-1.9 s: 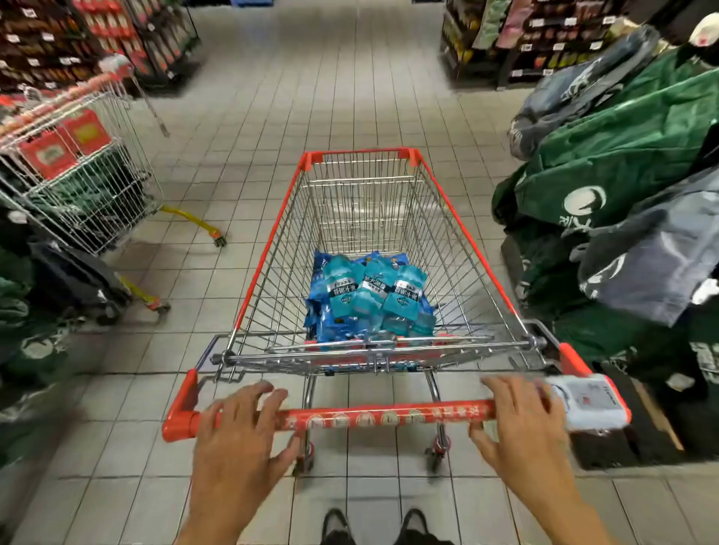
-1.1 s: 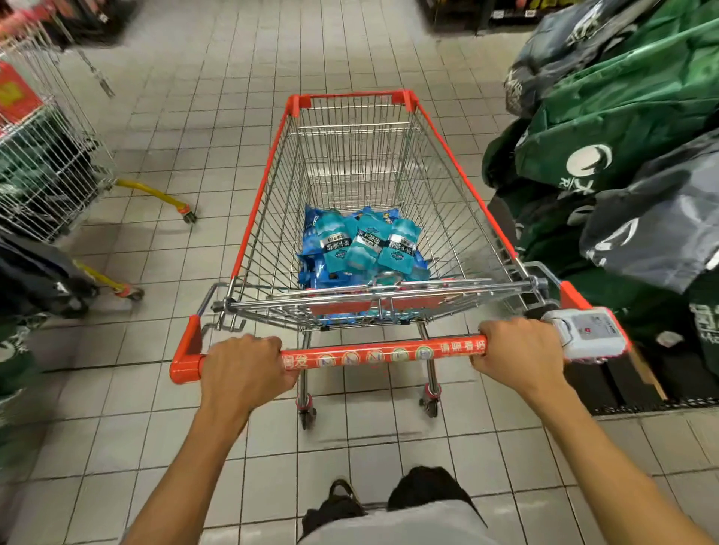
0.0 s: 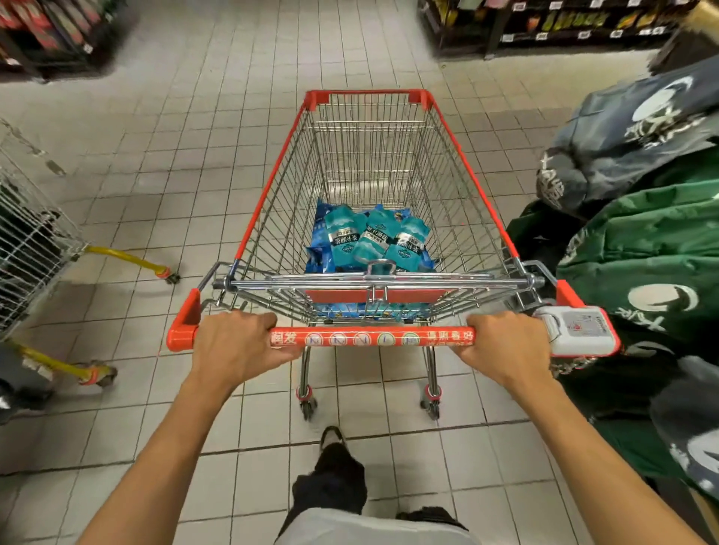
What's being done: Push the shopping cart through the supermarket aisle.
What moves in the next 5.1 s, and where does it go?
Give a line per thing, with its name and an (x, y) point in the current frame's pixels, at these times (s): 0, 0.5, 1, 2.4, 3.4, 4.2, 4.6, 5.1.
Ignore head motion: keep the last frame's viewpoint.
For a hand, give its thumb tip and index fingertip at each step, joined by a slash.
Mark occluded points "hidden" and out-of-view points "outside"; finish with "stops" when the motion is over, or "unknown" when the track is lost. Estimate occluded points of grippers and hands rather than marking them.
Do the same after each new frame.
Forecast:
red-trimmed wire shopping cart: (371, 219) (362, 121) (379, 54) outside outside outside outside outside
left hand: (307, 340)/(258, 340) (279, 192)/(265, 215) (296, 112)/(285, 128) (362, 2)/(351, 15) outside outside outside outside
right hand: (446, 339)/(482, 344) (425, 194)/(441, 225) (423, 131)/(430, 146) (434, 34)/(431, 46) (501, 1)/(495, 12) outside outside outside

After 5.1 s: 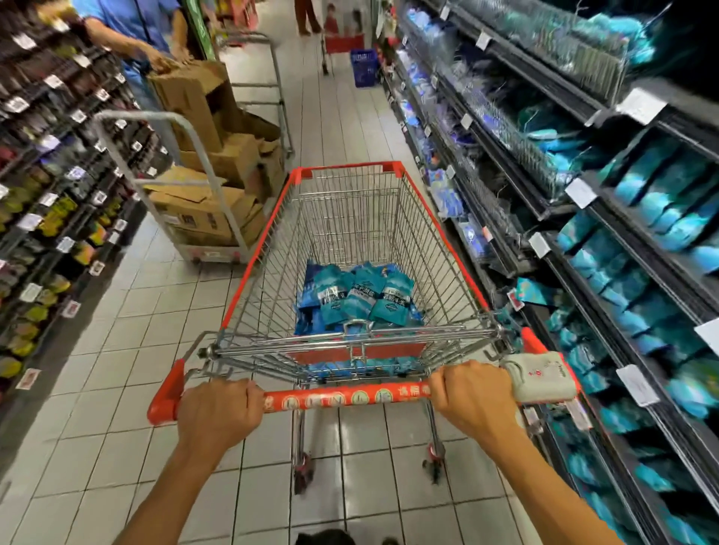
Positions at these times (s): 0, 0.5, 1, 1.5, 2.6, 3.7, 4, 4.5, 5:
red-trimmed wire shopping cart: (355, 278) (352, 195) (359, 156) (373, 140) (347, 156) (327, 176) (325, 181) (330, 192) (339, 192)
left hand: (252, 386)/(237, 415) (273, 267)/(263, 286) (287, 210)/(279, 224) (297, 185)/(287, 203) (289, 197)/(278, 191) (281, 184)/(285, 187) (302, 215)/(309, 228) (279, 228)/(283, 228) (275, 208)/(268, 215)
right hand: (442, 380)/(461, 402) (413, 265)/(428, 271) (407, 202)/(414, 221) (409, 185)/(416, 200) (407, 172)/(405, 160) (335, 217)/(347, 217) (353, 200)/(366, 202) (437, 241)/(442, 245) (405, 259)/(413, 272)

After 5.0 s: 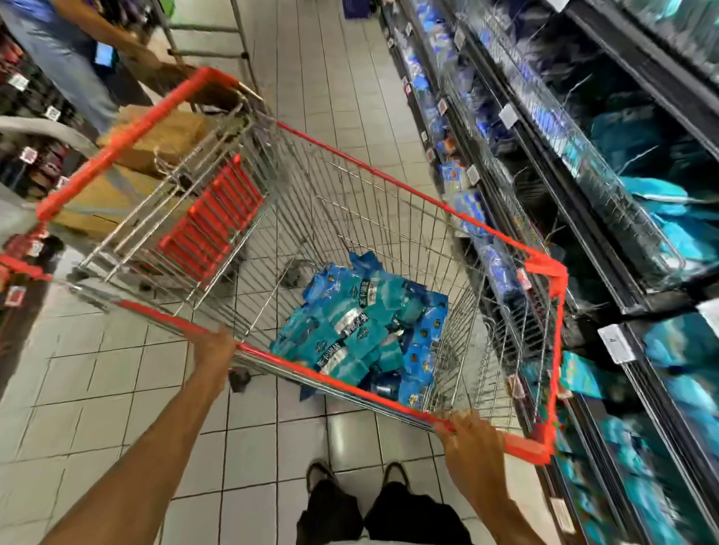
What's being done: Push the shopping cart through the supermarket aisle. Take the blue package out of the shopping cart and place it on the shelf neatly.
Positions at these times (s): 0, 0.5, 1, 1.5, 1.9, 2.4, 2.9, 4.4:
red-trimmed wire shopping cart: (331, 287) (350, 264) (365, 250) (394, 224) (424, 214) (434, 197) (403, 235) (403, 235)
teal salt pouch: (351, 323) (351, 323) (351, 323) (351, 323) (351, 323) (351, 323) (351, 323) (464, 164)
teal salt pouch: (373, 292) (373, 292) (373, 292) (373, 292) (373, 292) (373, 292) (373, 292) (487, 180)
left hand: (226, 326)/(217, 328) (347, 378)/(322, 368) (329, 337)/(311, 325) (329, 289)/(311, 282) (347, 254)/(334, 249) (365, 232)/(374, 246) (395, 233)/(382, 223) (452, 194)/(446, 194)
right hand: (439, 423)/(447, 424) (389, 419)/(398, 411) (536, 330)/(565, 314) (548, 337)/(560, 319) (557, 336)/(565, 315) (571, 325)/(579, 308) (509, 234)/(510, 229) (471, 206)/(477, 202)

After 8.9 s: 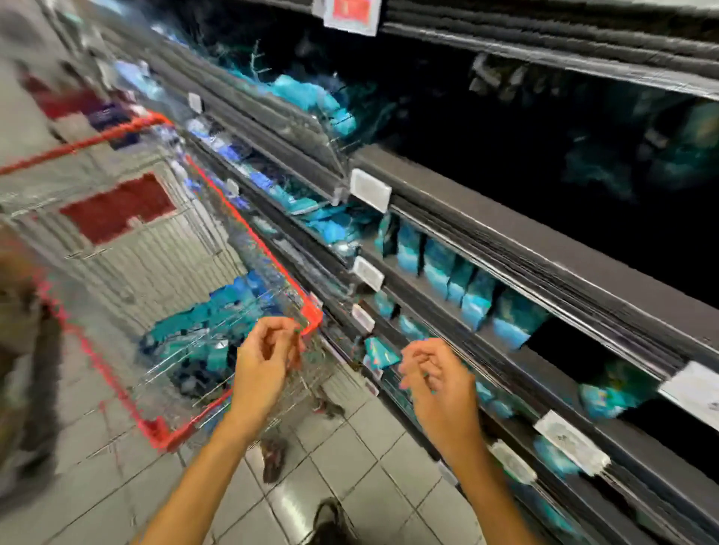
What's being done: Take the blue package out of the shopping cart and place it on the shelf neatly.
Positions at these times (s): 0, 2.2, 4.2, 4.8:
teal salt pouch: hidden (160, 296) outside outside
teal salt pouch: hidden (187, 266) outside outside
left hand: (290, 328)/(298, 332) (171, 298)/(176, 307) outside outside
right hand: (406, 356)/(404, 357) (195, 278)/(201, 283) outside outside

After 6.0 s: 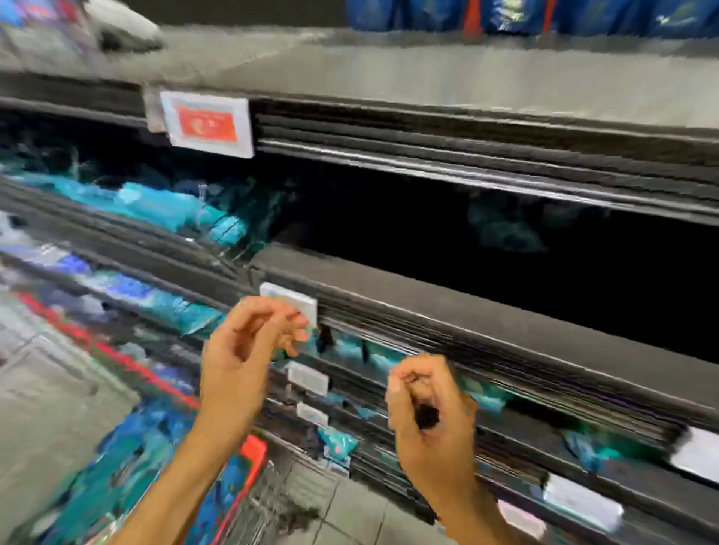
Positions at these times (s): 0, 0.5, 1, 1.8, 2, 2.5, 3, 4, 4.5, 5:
teal salt pouch: hidden (7, 541) (92, 531) (68, 531) (31, 501) (81, 401) (511, 346) outside outside outside
teal salt pouch: hidden (46, 480) (120, 473) (111, 466) (84, 440) (182, 382) outside outside outside outside
left hand: (287, 312)/(297, 316) outside outside (78, 516)/(77, 525) (41, 486)/(53, 498) (98, 415)/(107, 393) (533, 365)/(507, 327) outside outside (592, 325)/(563, 275)
right hand: (391, 375)/(392, 385) (72, 470)/(71, 471) (125, 491)/(144, 470) (105, 478)/(137, 442) (83, 452)/(114, 417) (181, 399)/(208, 352) (694, 397)/(712, 361) outside outside (619, 399)/(622, 415)

